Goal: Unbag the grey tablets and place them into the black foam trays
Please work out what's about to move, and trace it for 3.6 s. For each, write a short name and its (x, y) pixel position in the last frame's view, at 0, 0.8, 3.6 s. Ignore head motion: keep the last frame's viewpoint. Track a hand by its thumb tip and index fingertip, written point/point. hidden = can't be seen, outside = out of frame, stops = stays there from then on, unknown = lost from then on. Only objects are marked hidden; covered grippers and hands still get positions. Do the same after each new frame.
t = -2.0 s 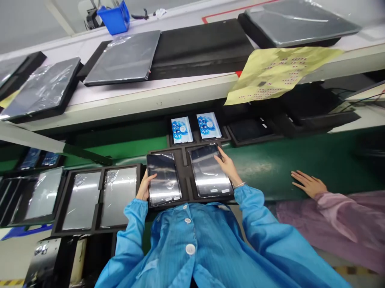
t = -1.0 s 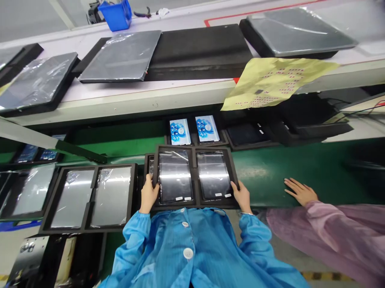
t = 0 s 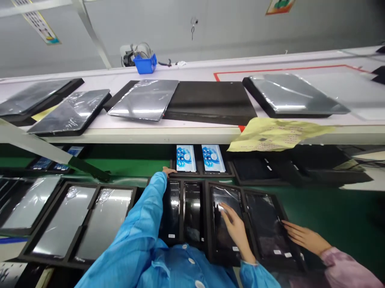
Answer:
black foam tray: (199, 160) (179, 205) (141, 227)
bagged grey tablet: (185, 158) (159, 203) (163, 208)
bagged grey tablet: (213, 158) (199, 199) (220, 248)
left hand: (177, 163)/(174, 163) (141, 230)/(139, 231) (171, 269)/(154, 212)
right hand: (222, 211)/(218, 205) (213, 204)/(212, 195) (216, 259)/(227, 241)

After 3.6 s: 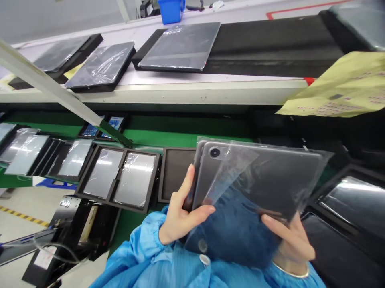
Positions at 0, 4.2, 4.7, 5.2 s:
bagged grey tablet: (197, 164) hidden (224, 224) (225, 227)
bagged grey tablet: (253, 204) hidden (229, 243) (232, 244)

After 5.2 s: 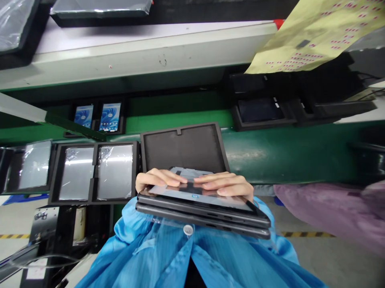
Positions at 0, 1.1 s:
bagged grey tablet: (202, 202) (197, 150)
bagged grey tablet: (203, 222) (196, 177)
left hand: (157, 198)/(164, 188) (141, 168)/(143, 165)
right hand: (206, 213)/(207, 195) (228, 177)/(262, 154)

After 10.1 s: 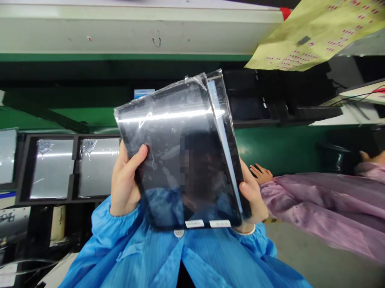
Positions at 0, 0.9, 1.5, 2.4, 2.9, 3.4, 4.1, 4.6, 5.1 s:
black foam tray: hidden (173, 151) (198, 152) (290, 153) stops
bagged grey tablet: (177, 156) (152, 147) (177, 156) (338, 157) stops
bagged grey tablet: (229, 144) (192, 147) (215, 151) (309, 148) stops
black foam tray: (153, 90) (153, 90) (153, 90) (174, 95) (180, 95) (175, 81) (136, 159) stops
bagged grey tablet: (143, 94) (143, 94) (143, 94) (151, 91) (160, 89) (145, 68) (152, 150) (146, 159) (127, 154)
bagged grey tablet: hidden (186, 101) (186, 101) (193, 99) (198, 101) (201, 95) (197, 149) (203, 154) (226, 152)
left hand: (146, 143)/(138, 127) (138, 164)/(134, 160) (162, 161)/(153, 164) (159, 120)/(155, 117) unknown
right hand: (242, 173)/(228, 150) (212, 151)/(215, 147) (232, 158)/(234, 159) (207, 120)/(209, 117) (211, 102)/(214, 103) (218, 114)/(219, 116) (178, 148)/(189, 137) (189, 148)/(198, 126) (218, 143)/(221, 123)

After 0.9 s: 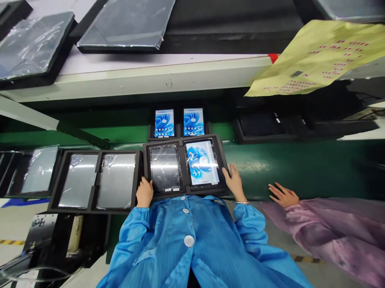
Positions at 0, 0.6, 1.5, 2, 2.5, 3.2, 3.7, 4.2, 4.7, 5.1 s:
black foam tray: (183, 166) (209, 168) (311, 174) stops
bagged grey tablet: (165, 168) (186, 175) (338, 186) stops
bagged grey tablet: (202, 163) (226, 168) (334, 169) stops
black foam tray: (179, 124) (179, 124) (185, 123) (190, 120) (185, 115) (151, 176) stops
bagged grey tablet: (164, 123) (164, 123) (165, 119) (172, 114) (161, 105) (164, 168) (159, 177) (143, 170) (141, 174) (164, 185)
bagged grey tablet: (193, 122) (193, 122) (201, 120) (207, 120) (208, 118) (206, 167) (211, 172) (233, 172) (244, 175) (223, 196)
left hand: (151, 178)/(147, 174) (173, 176)/(165, 179) (171, 137)/(168, 135) unknown
right hand: (223, 167)/(226, 163) (247, 175)/(249, 177) (217, 136)/(219, 134) (221, 120)/(224, 120) (228, 131)/(229, 133) (188, 164)/(200, 152) (200, 164)/(207, 143) (228, 160)/(230, 140) (242, 157)/(254, 139) (240, 165)/(259, 137)

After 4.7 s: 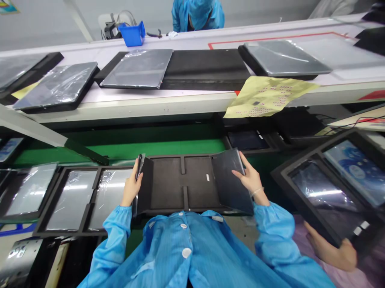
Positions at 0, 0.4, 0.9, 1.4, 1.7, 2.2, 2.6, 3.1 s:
bagged grey tablet: (142, 184) (167, 184) (172, 177) (173, 176) (172, 178) (172, 178) (170, 175) (179, 179)
bagged grey tablet: (232, 181) (212, 186) (209, 195) (213, 196) (211, 197) (211, 196) (212, 198) (217, 198)
left hand: (143, 173)/(135, 160) (159, 171)/(144, 154) (176, 189)/(166, 160) (169, 188)/(162, 162) (186, 196)/(164, 160) (196, 206)/(160, 159) (194, 205)/(172, 165) (194, 211)/(181, 176)
right hand: (233, 169)/(241, 153) (226, 172)/(240, 149) (223, 183)/(240, 156) (227, 190)/(251, 158) (224, 191)/(247, 159) (225, 194)/(249, 161) (232, 196)/(251, 168) (233, 202)/(252, 173)

